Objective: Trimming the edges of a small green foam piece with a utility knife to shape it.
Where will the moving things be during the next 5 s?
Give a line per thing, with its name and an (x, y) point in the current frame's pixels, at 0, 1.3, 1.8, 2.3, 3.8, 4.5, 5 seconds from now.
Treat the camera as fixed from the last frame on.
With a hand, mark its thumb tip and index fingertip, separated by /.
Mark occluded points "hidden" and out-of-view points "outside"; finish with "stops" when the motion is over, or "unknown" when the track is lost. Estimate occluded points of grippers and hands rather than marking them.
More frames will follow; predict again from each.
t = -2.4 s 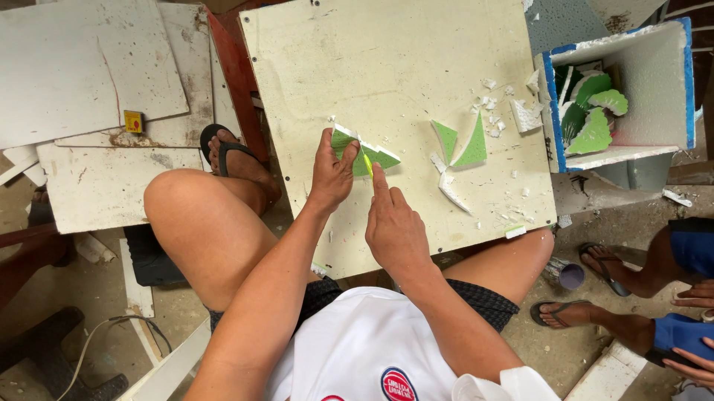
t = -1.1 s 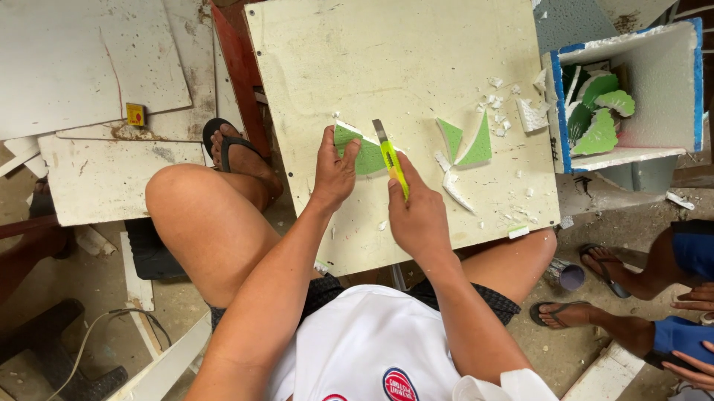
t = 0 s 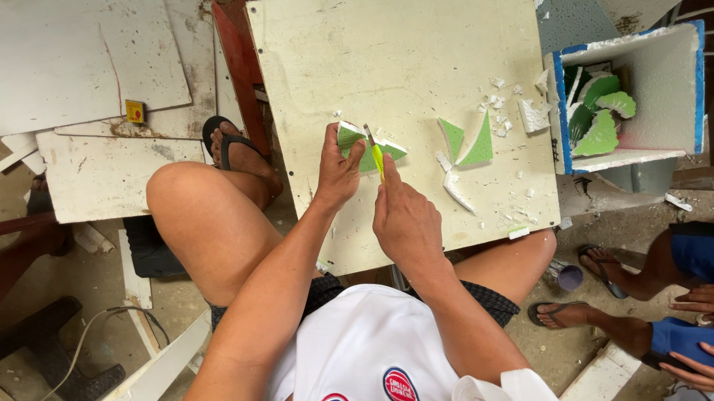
yellow utility knife: (378, 159) (377, 158) (388, 158) (417, 161) (392, 178) stops
right hand: (384, 189)/(389, 162) (389, 180)/(389, 158) (397, 181)/(397, 156) (416, 165)/(414, 155) (395, 170)/(380, 161) (394, 172)/(384, 163) (397, 168)/(387, 160)

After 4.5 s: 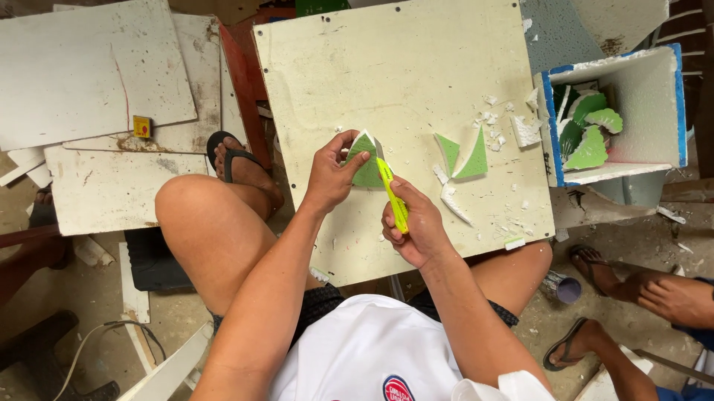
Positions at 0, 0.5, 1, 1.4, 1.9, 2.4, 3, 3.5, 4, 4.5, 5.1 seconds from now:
green foam piece with notched edge: (367, 164) (366, 164) (367, 164) (367, 164) (372, 168) (369, 166) (368, 165) (369, 165) (372, 168) (349, 165) (347, 178)
yellow utility knife: (390, 189) (392, 186) (393, 187) (392, 186) (409, 202) (391, 180) (386, 179) (385, 177) (439, 174) (427, 126) (408, 216)
right hand: (392, 184)/(383, 176) (396, 181)/(386, 174) (394, 182)/(388, 174) (391, 179)/(387, 170) (416, 199)/(408, 188) (395, 202)/(400, 174) (391, 204)/(394, 178) (388, 200)/(393, 176) (442, 195)/(438, 180) (421, 143)/(429, 135) (411, 222)/(405, 217)

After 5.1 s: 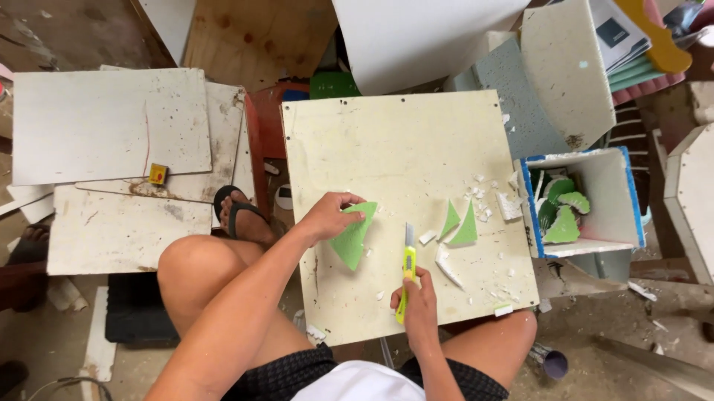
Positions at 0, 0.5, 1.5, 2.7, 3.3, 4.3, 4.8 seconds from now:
green foam piece with notched edge: (353, 234) (368, 220) (371, 210) (375, 204) (371, 201) (362, 209) (363, 209)
yellow utility knife: (407, 274) (402, 253) (369, 217) (371, 214) (391, 212) (381, 234) (385, 235)
left hand: (365, 214)/(365, 205) (362, 207)/(357, 199) (360, 192)/(358, 186) (363, 196)/(362, 190) (360, 190)/(360, 183) (365, 194)/(360, 185) (371, 198)/(362, 188)
right hand: (410, 279)/(404, 274) (401, 255)/(402, 245) (373, 241)/(377, 216) (374, 238)/(377, 215) (399, 231)/(401, 209) (383, 227)/(371, 216) (387, 227)/(373, 216)

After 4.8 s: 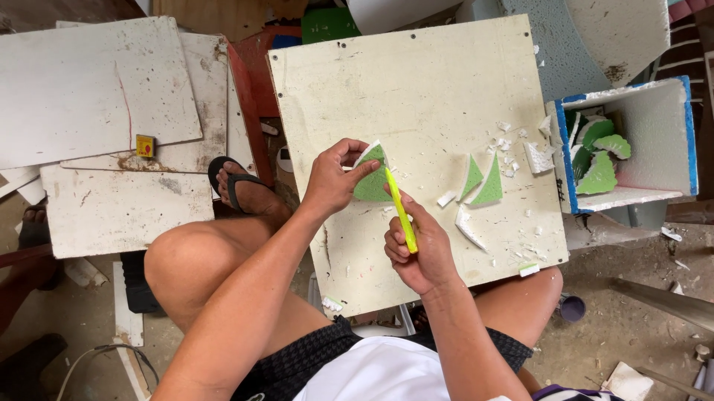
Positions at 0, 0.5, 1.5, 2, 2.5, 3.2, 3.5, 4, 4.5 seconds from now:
yellow utility knife: (399, 206) (403, 204) (409, 202) (413, 204) (413, 203) (409, 185) (406, 186) (408, 185) (442, 206)
left hand: (381, 163)/(369, 152) (382, 163)/(371, 153) (388, 161)/(380, 152) (379, 164)/(377, 155) (378, 163)/(376, 156) (375, 158)/(375, 142) (374, 158)/(378, 142) (379, 162)/(383, 148) (375, 157)/(375, 143)
right hand: (402, 198)/(384, 184) (405, 198)/(387, 184) (411, 196)/(401, 184) (415, 199)/(406, 187) (416, 198)/(406, 187) (408, 206)/(417, 176) (408, 207)/(411, 177) (413, 199)/(416, 175) (445, 214)/(437, 201)

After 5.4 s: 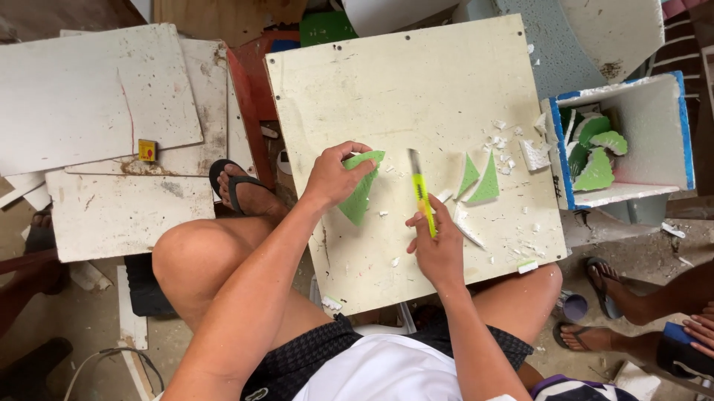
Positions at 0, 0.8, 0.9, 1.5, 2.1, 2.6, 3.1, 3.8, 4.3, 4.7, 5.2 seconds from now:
green foam piece with notched edge: (360, 185) (360, 184) (361, 184) (363, 184) (363, 179) (364, 178) (365, 178) (366, 176) (366, 173) (371, 188) (376, 183)
yellow utility knife: (423, 196) (407, 192) (406, 190) (401, 182) (411, 186) (401, 184) (400, 181) (399, 177) (403, 181) (447, 203) (424, 181)
left hand: (372, 165)/(370, 154) (379, 169)/(378, 160) (380, 171)/(379, 162) (380, 171)/(381, 163) (376, 167)/(377, 156) (380, 163)/(377, 154) (383, 165)/(377, 155) (383, 161)/(377, 151) (381, 160)/(376, 147) (382, 168)/(383, 149) (385, 178)/(381, 162)
right hand: (422, 215)/(427, 200) (415, 212)/(415, 189) (415, 211)/(416, 189) (410, 202)/(410, 185) (420, 210)/(422, 188) (408, 210)/(411, 186) (406, 205)/(409, 183) (407, 199)/(408, 174) (413, 198)/(411, 177) (440, 206)/(440, 203) (408, 178)/(415, 182)

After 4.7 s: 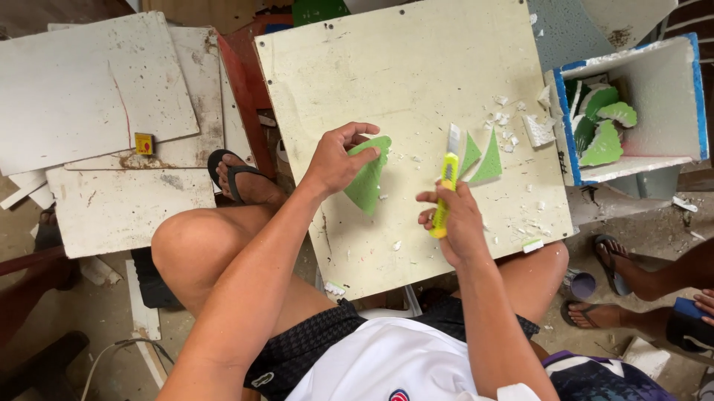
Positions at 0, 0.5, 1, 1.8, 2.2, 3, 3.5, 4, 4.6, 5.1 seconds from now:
yellow utility knife: (446, 184) (423, 163) (420, 207) (412, 200) (411, 196) (409, 196) (409, 188) (400, 180) (414, 181) (414, 198)
left hand: (378, 150)/(379, 131) (382, 161)/(377, 145) (372, 169)/(365, 152) (373, 171)/(372, 153) (375, 173)/(375, 156) (375, 171)/(376, 155) (373, 171)/(374, 157) (375, 170)/(377, 157) (372, 171)/(375, 156) (372, 165)/(370, 150)
right hand: (439, 187)/(440, 184) (405, 160)/(413, 164) (426, 207)/(420, 186) (414, 199)/(408, 182) (415, 194)/(411, 177) (410, 195)/(407, 175) (412, 209)/(410, 180) (409, 203)/(403, 177) (420, 200)/(420, 174) (419, 196)/(407, 186)

